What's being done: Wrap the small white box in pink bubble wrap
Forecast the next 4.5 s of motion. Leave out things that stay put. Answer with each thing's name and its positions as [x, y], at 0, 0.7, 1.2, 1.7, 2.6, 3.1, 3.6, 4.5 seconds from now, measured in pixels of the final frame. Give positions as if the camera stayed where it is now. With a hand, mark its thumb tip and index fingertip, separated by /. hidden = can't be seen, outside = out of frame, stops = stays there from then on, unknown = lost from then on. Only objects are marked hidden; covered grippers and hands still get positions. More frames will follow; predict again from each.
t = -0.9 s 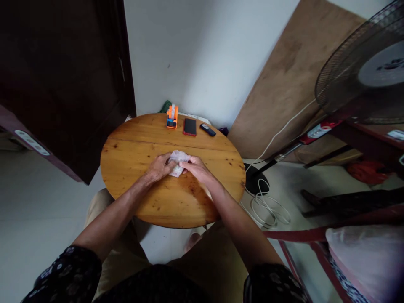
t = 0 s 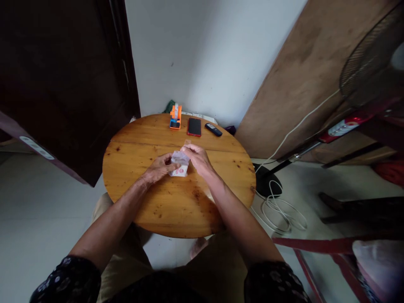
left hand: [182, 166]/[181, 158] [174, 157]/[174, 163] [176, 161]/[175, 160] [173, 161]/[174, 160] [172, 161]/[173, 157] [175, 160]/[174, 160] [176, 162]/[173, 160] [169, 157]/[169, 153]
right hand: [181, 148]/[182, 153] [177, 158]/[172, 160] [179, 158]/[173, 159] [177, 162]/[172, 163] [177, 166]/[175, 168] [177, 166]/[175, 170] [182, 164]/[178, 158] [181, 169]/[178, 150]

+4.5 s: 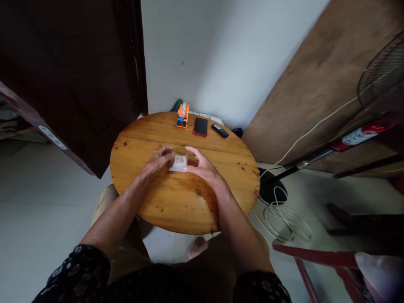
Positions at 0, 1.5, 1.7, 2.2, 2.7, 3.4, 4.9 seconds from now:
left hand: [174, 155]/[174, 151] [176, 156]/[175, 154] [177, 156]/[176, 155] [181, 159]/[178, 155] [181, 158]/[177, 157] [178, 159]/[180, 152] [182, 162]/[183, 160]
right hand: [185, 167]/[184, 148] [196, 155]/[193, 155] [194, 152]/[193, 155] [180, 143]/[184, 147] [184, 150]/[181, 153] [185, 166]/[179, 165] [191, 172]/[182, 163]

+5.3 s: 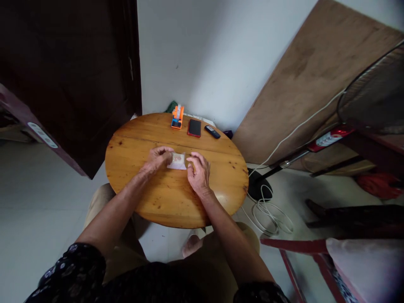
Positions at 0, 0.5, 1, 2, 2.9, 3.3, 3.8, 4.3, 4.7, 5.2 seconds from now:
pink bubble wrap sheet: [177, 161] [177, 160] [177, 160] [179, 161] [178, 160] [176, 160] [176, 162] [177, 155] [174, 152] [180, 153]
small white box with red logo: [178, 160] [177, 160] [177, 160] [179, 160] hidden hidden hidden [172, 165] [173, 165] [176, 162]
left hand: [173, 155]/[173, 152] [166, 150]/[165, 150] [169, 152]/[168, 153] [176, 158]/[173, 156] [178, 151]/[174, 147] [175, 156]/[173, 150] [174, 150]/[175, 144] [170, 149]/[162, 142] [156, 150]/[154, 147] [166, 149]/[165, 145]
right hand: [190, 166]/[185, 160] [194, 162]/[192, 156] [185, 165]/[184, 159] [186, 151]/[184, 153] [192, 131]/[191, 134] [193, 132]/[192, 135] [178, 145]/[181, 151] [188, 142]/[189, 145] [193, 143]/[192, 146] [195, 138]/[193, 140]

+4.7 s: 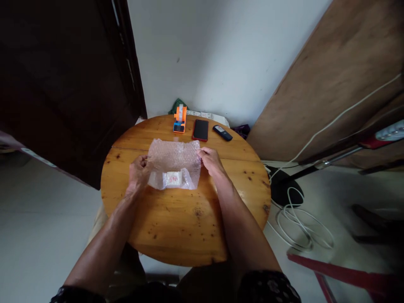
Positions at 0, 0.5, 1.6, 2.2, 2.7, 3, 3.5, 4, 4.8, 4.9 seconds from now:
pink bubble wrap sheet: [174, 163] [179, 166] [174, 177] [175, 174] [177, 177] [176, 177] [176, 176] [174, 174] stops
small white box with red logo: [173, 178] [176, 177] [176, 177] [176, 176] [176, 176] [176, 176] [176, 176] [177, 176] [188, 171] [193, 173]
left hand: [153, 163]/[152, 158] [161, 164]/[163, 157] [170, 180]/[171, 163] [183, 192]/[174, 160] [181, 187]/[172, 157] [180, 187]/[172, 159] [180, 189]/[172, 161] [177, 188]/[173, 160] [181, 193]/[174, 163] [181, 196]/[176, 168]
right hand: [196, 152]/[196, 154] [197, 147]/[195, 148] [180, 179]/[177, 168] [189, 166]/[184, 157] [191, 161]/[186, 155] [192, 160]/[186, 154] [195, 163]/[188, 160] [182, 177]/[184, 172] [191, 177]/[192, 173] [198, 179]/[199, 174]

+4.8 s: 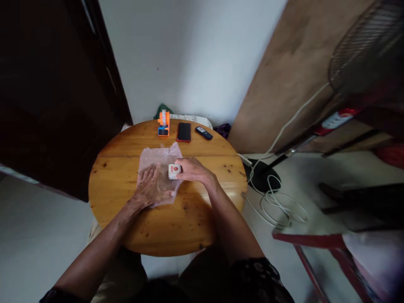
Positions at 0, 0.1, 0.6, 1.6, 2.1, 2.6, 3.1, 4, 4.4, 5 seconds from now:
small white box with red logo: [175, 171] [180, 172] [201, 170] [201, 170] [196, 173] [175, 166] [169, 169] [163, 175] stops
left hand: [170, 192]/[161, 165] [170, 194]/[164, 169] [170, 196]/[166, 172] [166, 202]/[169, 182] [180, 205]/[176, 185] [182, 206]/[175, 184] [175, 212]/[172, 194] [149, 208]/[155, 198] [151, 204]/[157, 205] [154, 171]/[156, 167]
right hand: [177, 176]/[178, 171] [184, 176]/[184, 172] [191, 171]/[188, 158] [170, 182]/[171, 170] [191, 177]/[191, 162] [177, 173]/[176, 159] [172, 176]/[170, 160] [169, 182]/[163, 166] [169, 182]/[162, 167] [172, 173]/[171, 164]

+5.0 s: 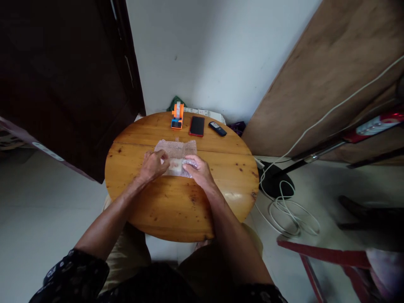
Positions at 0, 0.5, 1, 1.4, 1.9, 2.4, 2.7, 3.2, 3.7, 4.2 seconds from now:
pink bubble wrap sheet: [175, 158] [176, 157] [180, 160] [180, 157] [177, 158] [184, 156] [184, 157] [187, 159] [185, 159] [181, 155]
left hand: [167, 161]/[169, 158] [175, 163]/[172, 163] [173, 164]/[173, 165] [170, 161]/[170, 158] [158, 166]/[154, 163] [174, 162]/[173, 163] [174, 172]/[176, 175] [178, 171]/[177, 172] [180, 172]/[184, 166] [181, 171]/[184, 168]
right hand: [184, 165]/[184, 157] [185, 163]/[185, 158] [189, 162]/[187, 157] [174, 175]/[172, 170] [172, 174]/[170, 168] [176, 174]/[173, 170] [188, 166]/[179, 165] [192, 171]/[203, 161] [190, 165]/[195, 155] [182, 163]/[184, 156]

